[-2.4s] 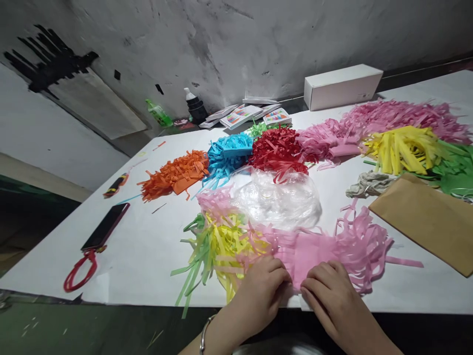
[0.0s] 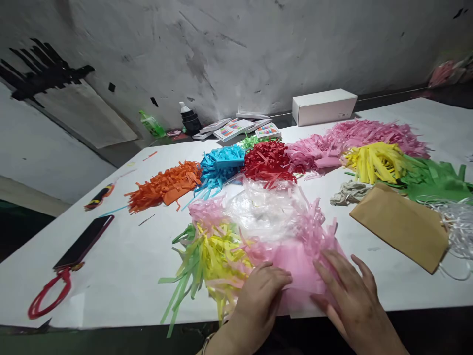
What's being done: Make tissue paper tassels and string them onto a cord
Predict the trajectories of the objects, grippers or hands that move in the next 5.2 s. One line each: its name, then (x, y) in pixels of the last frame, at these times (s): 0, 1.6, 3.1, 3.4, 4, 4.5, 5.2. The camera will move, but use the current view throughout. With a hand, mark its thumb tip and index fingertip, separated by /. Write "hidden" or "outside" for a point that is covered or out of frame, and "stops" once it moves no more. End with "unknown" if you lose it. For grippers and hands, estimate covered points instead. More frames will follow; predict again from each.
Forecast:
pink fringed tissue paper sheet: (299, 271) (301, 261) (322, 270) (318, 265) (320, 275) (327, 274) (315, 272)
left hand: (280, 288)/(296, 283) (317, 299)/(318, 287) (307, 295)/(323, 286) (310, 294)/(326, 288) (298, 282)/(310, 275) stops
right hand: (323, 287)/(315, 270) (324, 287)/(308, 272) (343, 283)/(332, 268) (336, 288)/(323, 272) (350, 295)/(334, 279) (400, 278)/(385, 261) (314, 291)/(318, 260)

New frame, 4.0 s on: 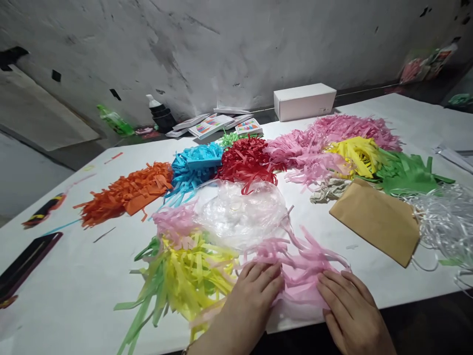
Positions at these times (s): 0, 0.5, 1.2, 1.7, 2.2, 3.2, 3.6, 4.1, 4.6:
pink fringed tissue paper sheet: (299, 283) (307, 281) (294, 280) (298, 276) (295, 274) (293, 274) (289, 274) (285, 275) (295, 279)
left hand: (276, 293)/(289, 283) (273, 292)/(288, 279) (274, 295)/(287, 280) (269, 296)/(287, 282) (260, 287)/(265, 262) (274, 267)/(274, 274) (266, 281)/(279, 268) (214, 256)/(230, 241) (285, 296)/(294, 291)
right hand: (330, 301)/(314, 286) (378, 278)/(364, 260) (293, 302)/(297, 266) (313, 305)/(303, 286) (315, 285)/(309, 291) (306, 260)/(304, 259) (306, 289)/(291, 283) (306, 288)/(293, 286) (312, 259)/(308, 247)

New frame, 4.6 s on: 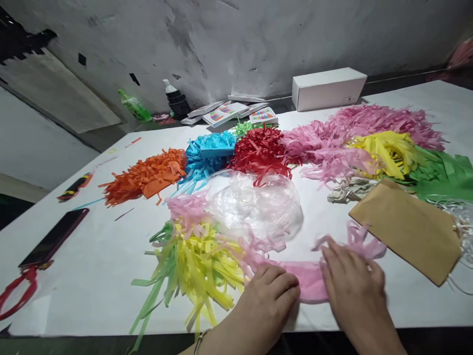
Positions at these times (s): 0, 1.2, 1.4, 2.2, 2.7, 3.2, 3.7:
pink fringed tissue paper sheet: (307, 281) (298, 277) (296, 274) (300, 279) (297, 280) (299, 280) (301, 280)
left hand: (295, 297)/(305, 293) (278, 267)/(277, 275) (284, 271)/(282, 269) (279, 273)/(281, 279) (287, 277)/(291, 283) (285, 272)/(287, 280) (291, 276)/(288, 282)
right hand: (327, 262)/(323, 249) (317, 281)/(309, 276) (317, 291)/(299, 285) (328, 277)/(322, 282) (314, 284)/(301, 285) (323, 282)/(311, 283) (321, 285)/(307, 280)

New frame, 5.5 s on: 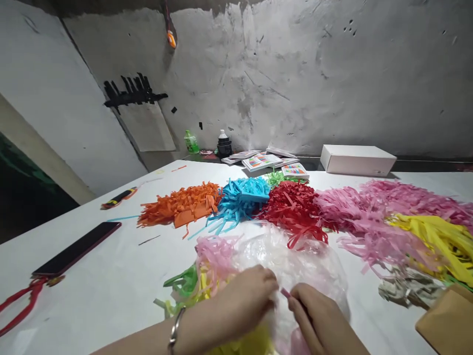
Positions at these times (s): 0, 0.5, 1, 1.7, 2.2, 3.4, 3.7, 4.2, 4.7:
pink fringed tissue paper sheet: (287, 295) (300, 259) (291, 266) (286, 267) (282, 272) (287, 285) (285, 287) (284, 289) (292, 288)
yellow, green and pink tassel garland on cord: (205, 284) (213, 267) (214, 271) (213, 266) (211, 269) (212, 281) (210, 283) stops
left hand: (274, 306)/(280, 307) (269, 264)/(279, 268) (278, 274)/(277, 277) (283, 273)/(285, 261) (272, 274)/(283, 259) (276, 281)/(285, 282) (277, 285)/(281, 286) (278, 286)/(280, 288) (281, 284)/(279, 282)
right hand: (292, 298)/(294, 318) (301, 262)/(299, 266) (294, 265)/(292, 278) unknown

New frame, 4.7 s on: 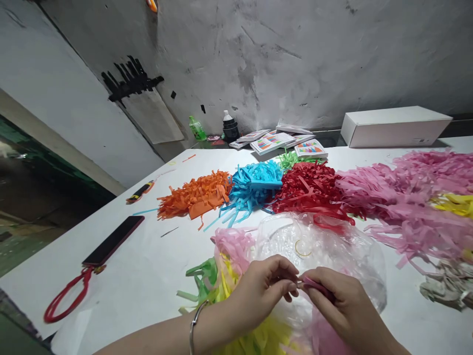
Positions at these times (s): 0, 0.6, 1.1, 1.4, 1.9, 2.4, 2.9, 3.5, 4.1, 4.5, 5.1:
pink fringed tissue paper sheet: (314, 291) (312, 295) (313, 292) (311, 292) (313, 298) (311, 303) (308, 313) (308, 313) (307, 307) (314, 299) (313, 313)
yellow, green and pink tassel garland on cord: (225, 284) (226, 285) (225, 284) (225, 284) (225, 286) (223, 286) (222, 284) (221, 285) (222, 285) (219, 287) (218, 307)
left hand: (301, 287)/(299, 282) (308, 286)/(300, 287) (306, 282)/(298, 283) (307, 285)/(299, 287) (311, 290)/(303, 293) (303, 298)/(298, 298) (295, 306)/(292, 304) (305, 299)/(295, 300) (289, 309)/(295, 307) (292, 282)/(295, 274) (301, 290)/(294, 282)
right hand: (305, 285)/(302, 296) (310, 288)/(305, 301) (306, 287)/(304, 297) (307, 287)/(303, 297) (313, 294)/(312, 312) (313, 296)/(311, 315) (310, 303)/(303, 314) (310, 306)/(305, 315) (305, 302)/(308, 319) (310, 294)/(308, 307) (304, 300)/(307, 315)

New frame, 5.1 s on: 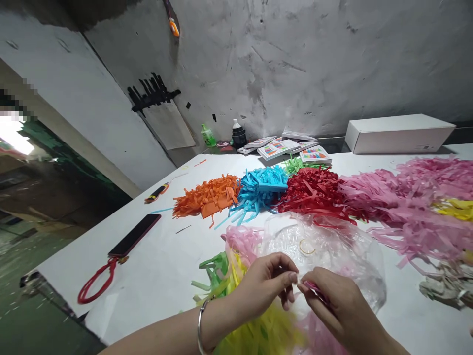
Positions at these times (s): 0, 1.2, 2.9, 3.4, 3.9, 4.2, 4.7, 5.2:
pink fringed tissue paper sheet: (314, 296) outside (233, 262) (223, 225) (236, 212) stops
yellow, green and pink tassel garland on cord: (235, 281) (217, 347) (238, 329) (196, 246) (214, 226) stops
red fringed tissue paper sheet: (324, 210) (324, 210) (324, 210) (324, 210) (330, 220) (340, 220) (343, 238) (299, 234)
left hand: (303, 275)/(298, 272) (304, 319)/(297, 330) (249, 312)/(254, 274) (225, 270)/(243, 273) (310, 253)/(321, 258) (332, 231)/(341, 232) (343, 239)/(333, 207) (304, 209)/(302, 206)
right hand: (306, 286)/(309, 299) (303, 326)/(312, 354) unknown

